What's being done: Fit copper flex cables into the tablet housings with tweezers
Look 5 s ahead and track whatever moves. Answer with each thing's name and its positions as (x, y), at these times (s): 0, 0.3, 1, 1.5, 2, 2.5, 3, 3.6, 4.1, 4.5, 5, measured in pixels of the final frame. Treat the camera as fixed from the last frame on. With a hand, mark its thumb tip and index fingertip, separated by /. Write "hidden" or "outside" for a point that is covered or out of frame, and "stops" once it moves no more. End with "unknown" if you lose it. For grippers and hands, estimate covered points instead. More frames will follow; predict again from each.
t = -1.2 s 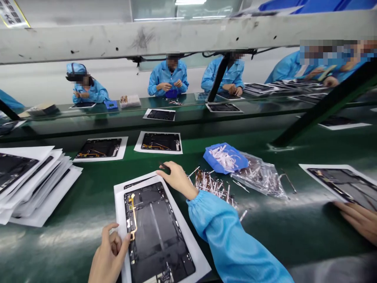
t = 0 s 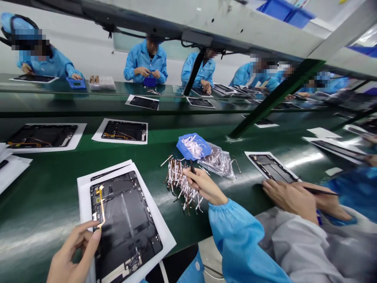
black tweezers: (193, 171) (166, 224) (175, 229) (171, 232) (157, 229) (160, 228) (146, 233) (125, 233) (125, 234) (125, 232) (126, 230)
thin copper flex cable: (184, 173) (156, 202) (142, 206) (133, 208) (128, 211) (136, 223) (126, 227) (110, 234) (112, 229) (112, 226) (113, 222)
left hand: (98, 233)/(95, 224) (144, 240)/(148, 235) (147, 260)/(153, 263) (140, 224)/(140, 229) (135, 226)/(135, 232) (126, 257)/(132, 250) (111, 263)/(118, 253) (92, 254)/(94, 257) (93, 252)/(94, 255) (94, 253)/(96, 252) (95, 251)/(97, 244)
right hand: (182, 168)/(187, 178) (151, 224)/(163, 235) (163, 240)/(163, 241) (171, 223)/(153, 237) (139, 238)/(143, 234) (141, 237)/(147, 233) (127, 242)/(135, 239) (106, 237)/(110, 240) (106, 236)/(109, 240) (105, 237)/(107, 239) (105, 236)/(108, 236)

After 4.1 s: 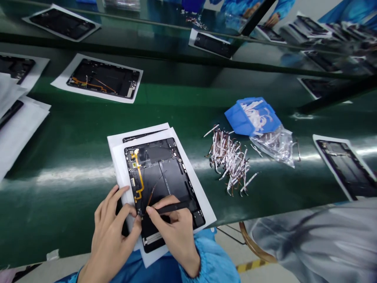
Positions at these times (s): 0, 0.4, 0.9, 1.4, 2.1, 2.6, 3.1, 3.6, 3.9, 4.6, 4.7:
black tweezers: (171, 208) (170, 205) (173, 204) (141, 217) (168, 229) (195, 268) (310, 96) (154, 229) (171, 196) (165, 175) (165, 176)
thin copper flex cable: (151, 197) (150, 194) (152, 190) (115, 245) hidden hidden hidden hidden (150, 206) (151, 199) (150, 199)
left hand: (133, 214)/(134, 217) (133, 214)/(135, 214) (134, 213)/(135, 206) (121, 246)/(127, 234) (148, 235)/(150, 225) (138, 231)/(153, 224) unknown
right hand: (149, 206)/(153, 210) (148, 206)/(150, 208) (149, 206)/(152, 206) (138, 219)/(142, 216) (154, 229)/(153, 234) (187, 244)/(186, 259) (297, 95)/(292, 93) (154, 223)/(144, 227) (155, 201)/(153, 198) (153, 177)/(152, 177) (153, 178)/(152, 177)

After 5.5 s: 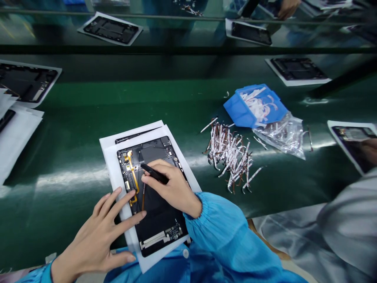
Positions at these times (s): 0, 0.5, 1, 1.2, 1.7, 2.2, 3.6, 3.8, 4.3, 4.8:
black tweezers: (154, 174) (150, 172) (149, 171) (149, 170) (153, 164) (163, 162) (161, 172) (173, 180) (153, 167) (168, 184)
thin copper flex cable: (144, 195) (143, 192) (144, 192) (144, 191) (144, 187) (144, 193) (140, 193) stops
left hand: (133, 251)/(142, 212) (128, 228)/(145, 211) (127, 224)/(145, 211) (126, 223)/(144, 209) (136, 221)/(146, 199) (137, 187)/(141, 169) (143, 169)/(138, 149) (125, 188)/(118, 167) (143, 275)/(145, 255) outside/(186, 265)
right hand: (143, 176)/(142, 175) (144, 172)/(143, 171) (145, 171)/(143, 172) (145, 172)/(143, 171) (149, 167)/(146, 156) (157, 161)/(153, 159) (158, 174)/(155, 175) (165, 183)/(160, 180) (154, 172)/(151, 171) (164, 197)/(158, 191)

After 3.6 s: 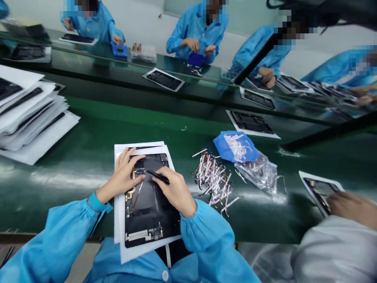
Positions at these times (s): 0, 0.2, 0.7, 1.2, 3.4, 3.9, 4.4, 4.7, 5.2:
black tweezers: (158, 176) (166, 183) (152, 173) (161, 182) (258, 141) (257, 142) (251, 138) (236, 187) (177, 223)
left hand: (144, 173)/(144, 157) (129, 181)/(129, 164) (125, 259)/(131, 241) (157, 277)/(162, 255) unknown
right hand: (155, 178)/(153, 178) (159, 184)/(156, 180) (152, 177)/(150, 175) (157, 193)/(154, 185) (258, 131)/(250, 139) (249, 139)/(243, 138) (243, 135)/(245, 137) (222, 175)/(216, 178) (177, 210)/(167, 203)

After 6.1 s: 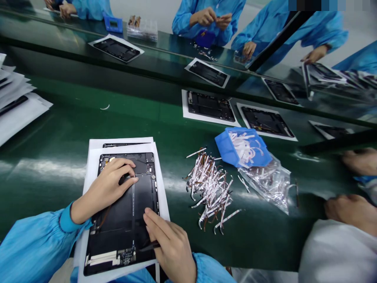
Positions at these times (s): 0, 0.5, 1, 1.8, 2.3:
black tweezers: (148, 247) (145, 246) (130, 199) (138, 185) (159, 166)
left hand: (136, 177)/(133, 178) (132, 171)/(136, 164) (112, 165)/(119, 155) outside/(142, 242) (133, 150)/(126, 147)
right hand: (156, 227)/(143, 216) (146, 228)/(139, 218) (134, 190)/(129, 173) (140, 179)/(131, 172) (164, 163)/(159, 161)

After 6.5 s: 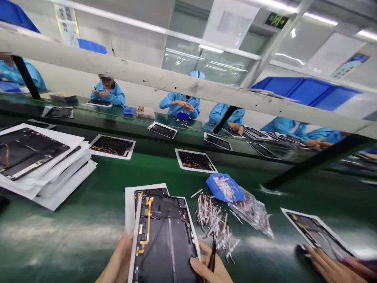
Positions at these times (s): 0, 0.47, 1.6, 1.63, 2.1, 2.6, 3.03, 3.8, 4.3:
black tweezers: hidden (205, 258) (217, 221) (216, 217) (209, 200) (216, 200) (224, 199) (235, 220) (218, 238)
black tablet housing on white sheet: (166, 244) (164, 239) (166, 223) stops
thin copper flex cable: hidden hidden hidden hidden hidden hidden hidden (221, 220) (202, 230)
left hand: (131, 232)/(142, 224) (138, 215)/(136, 209) (138, 211)/(129, 205) (138, 211)/(129, 205) (138, 210)/(128, 203) (138, 206)/(126, 200) (153, 185)/(145, 180) (205, 232)/(200, 221) (197, 235)/(196, 236)

